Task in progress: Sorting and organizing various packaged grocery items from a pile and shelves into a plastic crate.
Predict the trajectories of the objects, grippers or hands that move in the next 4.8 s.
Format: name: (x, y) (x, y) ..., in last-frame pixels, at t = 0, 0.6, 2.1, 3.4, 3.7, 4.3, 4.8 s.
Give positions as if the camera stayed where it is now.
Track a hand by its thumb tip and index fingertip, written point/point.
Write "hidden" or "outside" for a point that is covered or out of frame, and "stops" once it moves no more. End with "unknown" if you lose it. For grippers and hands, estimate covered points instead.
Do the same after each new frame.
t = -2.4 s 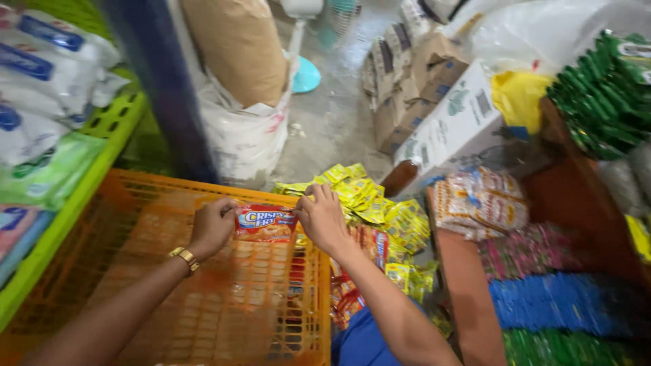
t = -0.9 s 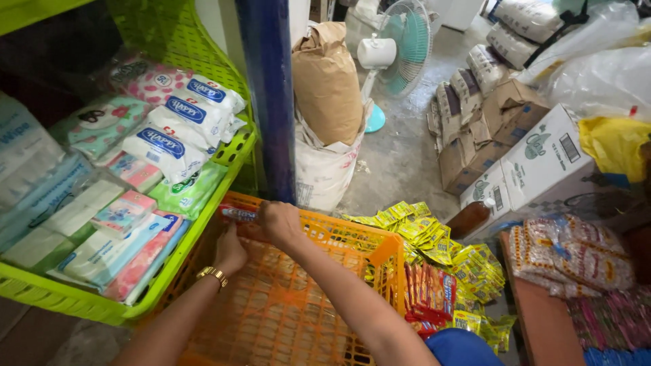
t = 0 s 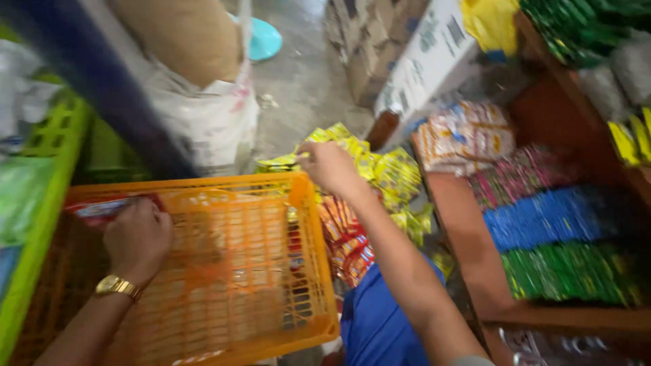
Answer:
orange plastic crate: (188, 274) (188, 274) (188, 274) (179, 288) (202, 285) (223, 270) (232, 267)
red Crispy Fry packet: (110, 210) (114, 225) (114, 225) (114, 225) (114, 225) hidden hidden
red Crispy Fry packet: hidden (372, 197) (375, 179) (294, 179) (266, 199) (160, 226) (143, 227)
left hand: (160, 214)/(156, 215) (351, 165)/(349, 167) (368, 182)/(364, 174) (285, 355)/(295, 338) (321, 330)/(321, 321) (122, 252)/(118, 240) (117, 260)/(108, 237)
right hand: (300, 161)/(300, 156) (394, 177)/(394, 179) (372, 192)/(381, 182) (308, 171)/(303, 162) (285, 195)/(287, 188) (189, 215)/(187, 210) (179, 218)/(177, 209)

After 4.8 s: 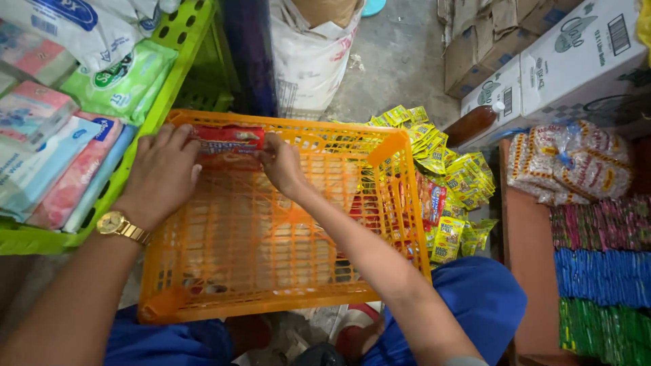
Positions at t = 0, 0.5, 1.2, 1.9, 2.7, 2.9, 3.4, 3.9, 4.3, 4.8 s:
orange plastic crate: (283, 216) (282, 218) (268, 221) (247, 182) stops
red Crispy Fry packet: (227, 148) (224, 151) (219, 150) (187, 146) stops
red Crispy Fry packet: (431, 201) (431, 201) (431, 201) (431, 201) (431, 198) (430, 199) (430, 197) (427, 195) (435, 194) (448, 161)
left hand: (197, 171)/(195, 147) (194, 165)/(187, 141) (192, 167)/(185, 132) (310, 156)/(319, 145) (431, 176)/(429, 175) (424, 183)/(421, 183) (428, 194)/(421, 188) (415, 197)/(413, 193) (436, 194)/(426, 189) (444, 147)/(437, 142)
right hand: (254, 151)/(255, 142) (254, 149)/(256, 154) (272, 153)/(278, 147) (469, 170)/(469, 165) (420, 217)/(416, 217) (419, 210)/(419, 213) (422, 213)/(416, 207) (423, 208)/(422, 208) (435, 198)/(432, 192) (459, 174)/(457, 163)

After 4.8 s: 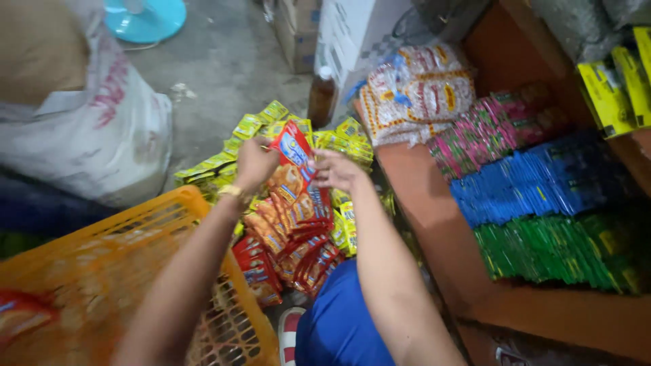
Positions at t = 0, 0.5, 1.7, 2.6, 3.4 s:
red Crispy Fry packet: (289, 161) (127, 227) (2, 356) (20, 325) (32, 318)
left hand: (275, 152)/(269, 149) (92, 238)/(103, 232) outside (79, 342)/(48, 334) (74, 341)/(59, 332)
right hand: (311, 164)/(309, 151) (167, 203)/(164, 185) (87, 322)/(63, 293) (107, 327)/(72, 315) (116, 317)/(93, 303)

